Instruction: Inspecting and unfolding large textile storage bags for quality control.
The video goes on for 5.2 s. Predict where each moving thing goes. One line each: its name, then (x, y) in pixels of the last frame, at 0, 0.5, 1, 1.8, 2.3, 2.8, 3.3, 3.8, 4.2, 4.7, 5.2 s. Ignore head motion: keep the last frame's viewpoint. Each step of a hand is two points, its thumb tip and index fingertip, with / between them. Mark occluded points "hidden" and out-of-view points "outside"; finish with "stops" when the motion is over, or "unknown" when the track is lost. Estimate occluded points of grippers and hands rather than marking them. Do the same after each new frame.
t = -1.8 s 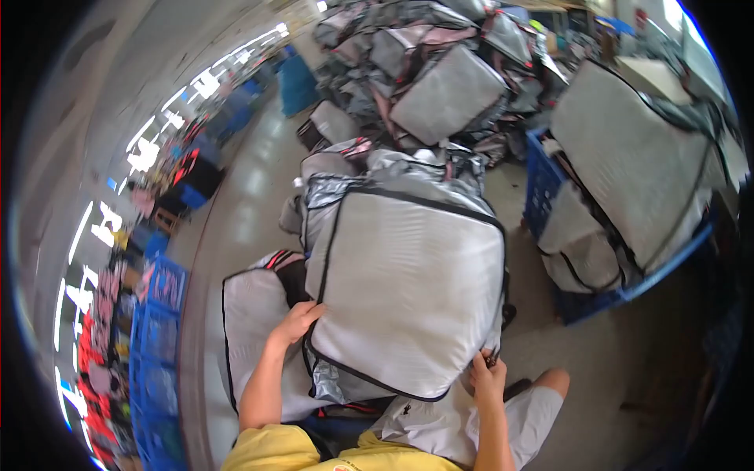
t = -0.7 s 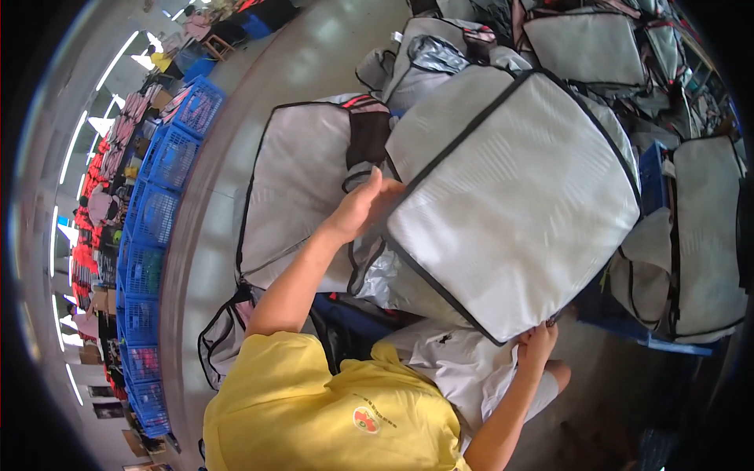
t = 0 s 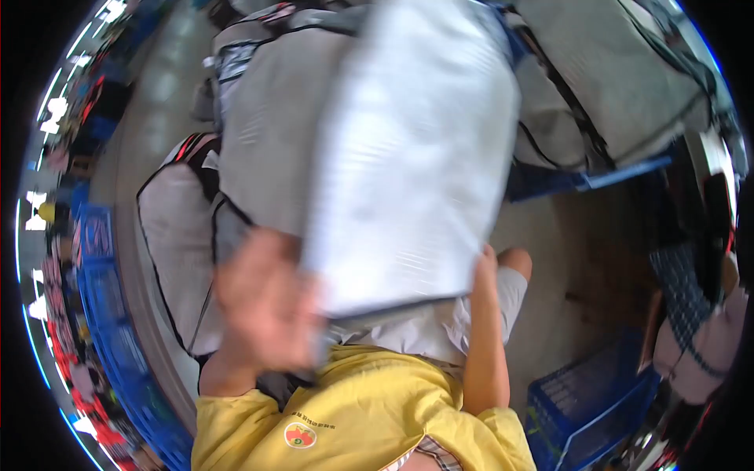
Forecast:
grey and pink fabric storage bag with black trim: (395, 171) (406, 169) (397, 155) (358, 142) (365, 143) (367, 148) (364, 147) (368, 143) (377, 147) (386, 148) (405, 162)
small dark thread snips: (494, 244) (571, 296) (346, 208) hidden hidden (296, 192) (303, 178) (313, 175) (314, 179) hidden hidden
left hand: (307, 287)/(292, 277) (476, 295)/(494, 270) (467, 322)/(473, 307) (305, 218)/(304, 207) (305, 213)/(311, 206) (309, 217)/(301, 213) (305, 214)/(303, 212) (298, 216)/(301, 208) (294, 221)/(296, 211) (295, 223)/(297, 214) (269, 212)/(268, 213)
right hand: (467, 242)/(461, 234) (572, 283)/(561, 285) (328, 222)/(325, 196) (301, 191)/(304, 177) (295, 198)/(301, 189) (299, 200)/(310, 191) (290, 199)/(305, 187) (305, 202)/(306, 181) (307, 192)/(309, 183) (305, 194)/(315, 191) (594, 288)/(556, 214)

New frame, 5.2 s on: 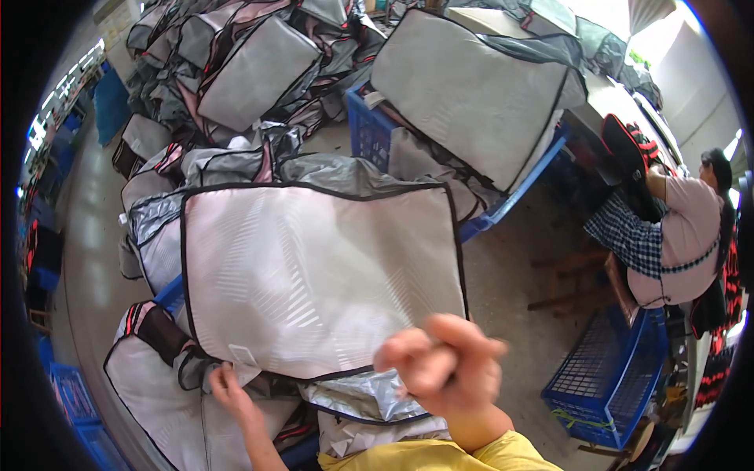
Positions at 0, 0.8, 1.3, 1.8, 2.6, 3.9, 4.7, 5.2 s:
grey and pink fabric storage bag with black trim: (320, 280) (331, 277) (336, 279) (335, 281) (352, 287) (309, 257) (317, 253) (302, 261)
small dark thread snips: hidden hidden (431, 197) (443, 215) (459, 241) hidden (494, 232) (448, 273)
left hand: (224, 365)/(224, 366) (301, 190)/(283, 176) (295, 199)/(279, 193) (288, 207)/(273, 201) (283, 217)/(273, 205) (321, 343)/(316, 329) (339, 349)/(332, 340) (365, 328)/(354, 318)
right hand: (495, 354)/(427, 323) (485, 266)/(476, 261) (444, 200)/(441, 191) (493, 221)/(498, 228) (446, 239)/(447, 243) (492, 215)/(482, 215) (481, 234)/(484, 243) (381, 333)/(371, 302)

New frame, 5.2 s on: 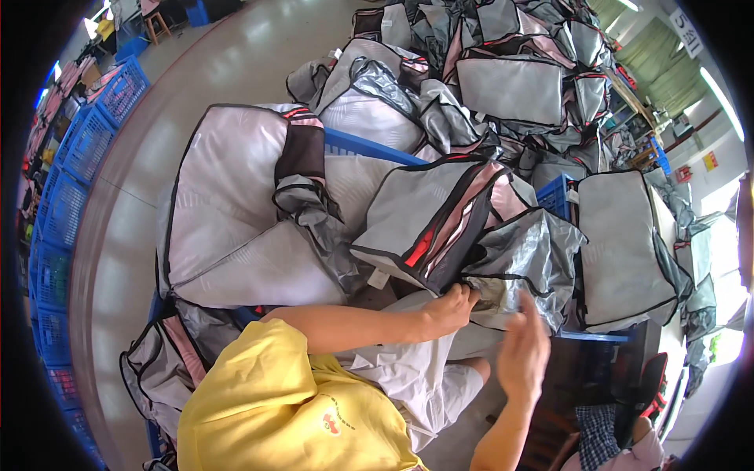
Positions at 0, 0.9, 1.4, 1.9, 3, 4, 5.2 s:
grey and pink fabric storage bag with black trim: (471, 235) (469, 232) (469, 232) (482, 248) (470, 270) (473, 276) (481, 285)
small dark thread snips: (527, 331) (410, 283) (432, 273) hidden hidden (434, 401) (516, 373)
left hand: (457, 310)/(456, 298) (454, 316)/(454, 307) (452, 317)/(452, 310) (429, 311)/(429, 307) (400, 281)/(422, 265) (424, 232)/(413, 233) (408, 306)/(416, 307)
right hand: (516, 319)/(525, 300) (416, 291)/(431, 286) (426, 285)/(442, 277) (500, 326)/(507, 324) (421, 382)/(429, 372) (441, 385)/(448, 383) (512, 361)/(506, 370)

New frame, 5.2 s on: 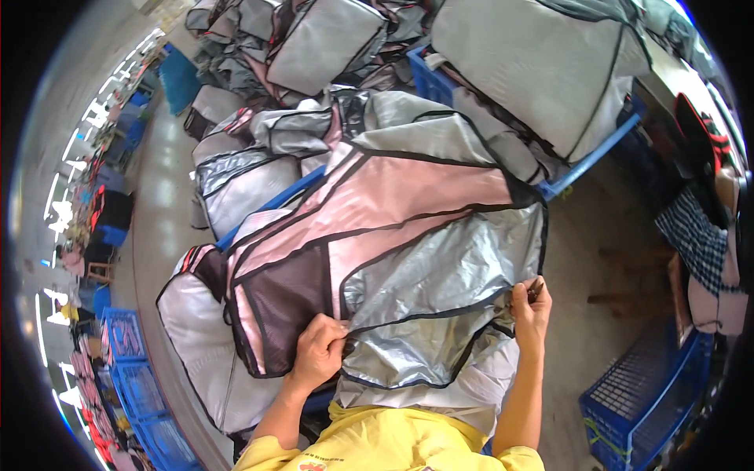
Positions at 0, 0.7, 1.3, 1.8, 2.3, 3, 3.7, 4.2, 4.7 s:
grey and pink fabric storage bag with black trim: (395, 253) (387, 249) (403, 245) (378, 252) (380, 255) (386, 196) (347, 200) (341, 225) (390, 236)
small dark thread snips: (534, 290) (537, 294) (532, 299) (532, 296) (534, 298) (532, 289) hidden hidden (587, 290)
left hand: (343, 334)/(343, 333) (344, 336)/(345, 333) (338, 235)/(331, 223) (262, 227)/(258, 229) (273, 222)/(263, 221) (178, 164)/(177, 142) (307, 289)/(310, 275) (337, 321)/(321, 306) (254, 230)/(222, 249)
right hand: (517, 282)/(521, 294) (520, 280)/(525, 301) (516, 285)/(519, 306) (516, 284)/(522, 304) (517, 285)/(524, 304) (507, 269)/(512, 293) (479, 242)/(480, 237) (441, 238)/(439, 224) (580, 271)/(575, 265)

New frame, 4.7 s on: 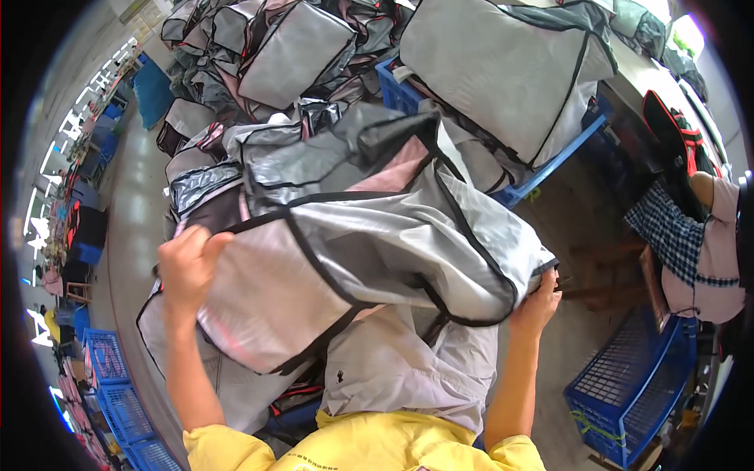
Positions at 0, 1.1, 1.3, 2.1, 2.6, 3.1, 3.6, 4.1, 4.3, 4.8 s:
grey and pink fabric storage bag with black trim: (359, 241) (343, 241) (346, 233) (335, 234) (337, 238) (361, 246) (366, 251) (360, 248) (341, 258) (348, 256)
small dark thread snips: (555, 283) (480, 345) (509, 334) hidden hidden hidden hidden hidden hidden hidden
left hand: (231, 240)/(200, 260) (378, 95)/(365, 83) (357, 80)/(332, 76) (240, 253)/(247, 252) (300, 344)/(297, 340) (363, 301)/(352, 212) (419, 378)/(435, 375) (426, 379)/(440, 374) (430, 380)/(442, 374) (440, 390)/(446, 380)
right hand: (546, 265)/(541, 260) (459, 324)/(461, 327) (488, 318)/(481, 321) (472, 305)/(469, 304) (465, 318)/(457, 302) (461, 347)/(455, 337) (568, 329)/(553, 340) (469, 187)/(486, 186) (449, 190)/(481, 177) (474, 210)/(485, 195)

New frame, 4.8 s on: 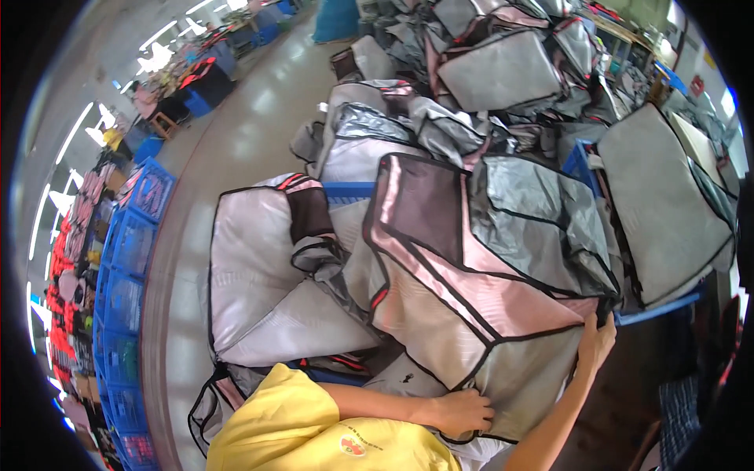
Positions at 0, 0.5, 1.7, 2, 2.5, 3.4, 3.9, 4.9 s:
grey and pink fabric storage bag with black trim: (483, 283) (482, 283) (524, 285) (542, 296) (533, 280) (558, 278) (534, 281) (520, 283)
left hand: (470, 433)/(480, 428) (493, 400)/(503, 392) (508, 245)/(516, 222) (502, 205)/(495, 206) (541, 360)/(554, 352) (537, 336)/(541, 330) (530, 352)/(540, 348) (533, 379)/(563, 381)
right hand: (596, 312)/(606, 305) (588, 335)/(598, 324) (557, 378)/(569, 369) (559, 376)/(570, 368) (541, 378)/(557, 368) (546, 356)/(565, 342) (540, 376)/(554, 370) (575, 401)/(592, 394)

